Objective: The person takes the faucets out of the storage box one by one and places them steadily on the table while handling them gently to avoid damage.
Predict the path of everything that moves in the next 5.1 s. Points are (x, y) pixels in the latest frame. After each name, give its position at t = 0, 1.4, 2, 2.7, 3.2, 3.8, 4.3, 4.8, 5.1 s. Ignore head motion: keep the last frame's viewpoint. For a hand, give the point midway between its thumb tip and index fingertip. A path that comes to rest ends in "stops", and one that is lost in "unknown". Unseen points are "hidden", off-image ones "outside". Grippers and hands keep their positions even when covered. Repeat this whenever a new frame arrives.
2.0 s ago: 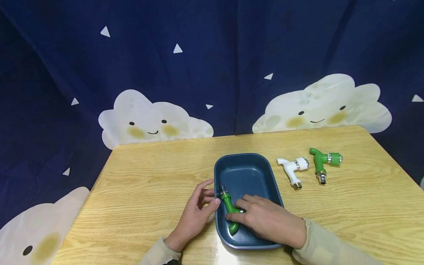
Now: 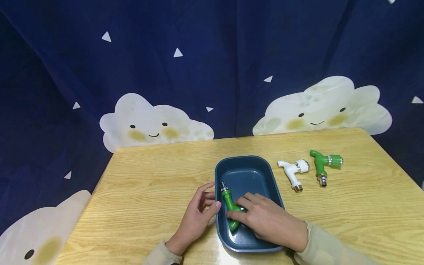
green faucet with chrome tip: (233, 209) (234, 202) (235, 199) (235, 198) (236, 198) (237, 197) (238, 195) (239, 193) (240, 191)
right hand: (236, 216) (237, 210) (238, 209) (239, 208) (239, 207) (240, 207) (241, 204) (243, 202) (244, 201)

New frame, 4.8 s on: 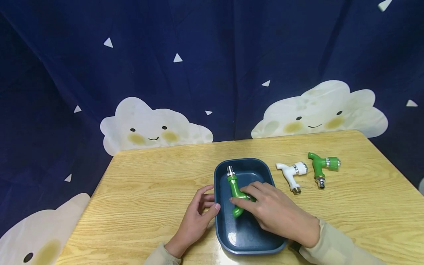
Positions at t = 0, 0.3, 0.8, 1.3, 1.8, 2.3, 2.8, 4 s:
green faucet with chrome tip: (238, 194) (239, 193) (240, 191) (241, 189) (243, 187) (245, 184) (245, 183) (249, 180)
right hand: (242, 204) (243, 203) (244, 201) (246, 199) (247, 197) (249, 194) (250, 193) (251, 188)

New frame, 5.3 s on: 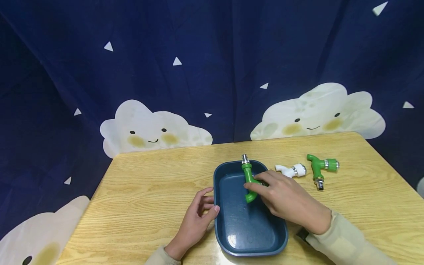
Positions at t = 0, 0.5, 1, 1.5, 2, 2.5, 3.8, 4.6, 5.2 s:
green faucet with chrome tip: (251, 180) (253, 181) (255, 181) (257, 179) (259, 178) (260, 178) (266, 176) (269, 175) (272, 174)
right hand: (254, 189) (255, 190) (257, 189) (260, 187) (262, 185) (263, 184) (269, 181) (273, 181) (277, 180)

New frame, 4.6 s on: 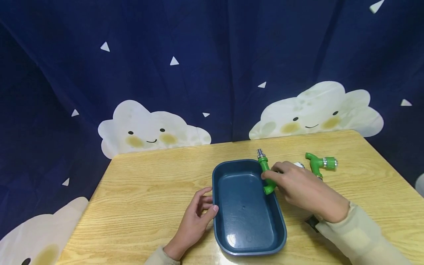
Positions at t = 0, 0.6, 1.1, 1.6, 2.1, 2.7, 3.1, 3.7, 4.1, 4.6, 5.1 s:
green faucet with chrome tip: (268, 174) (270, 173) (273, 173) (275, 173) (277, 173) (277, 174) (277, 175) (276, 178) (275, 179) stops
right hand: (272, 181) (275, 179) (277, 177) (280, 178) (282, 177) (283, 179) (284, 181) (284, 185) (284, 186) (283, 186) (280, 185)

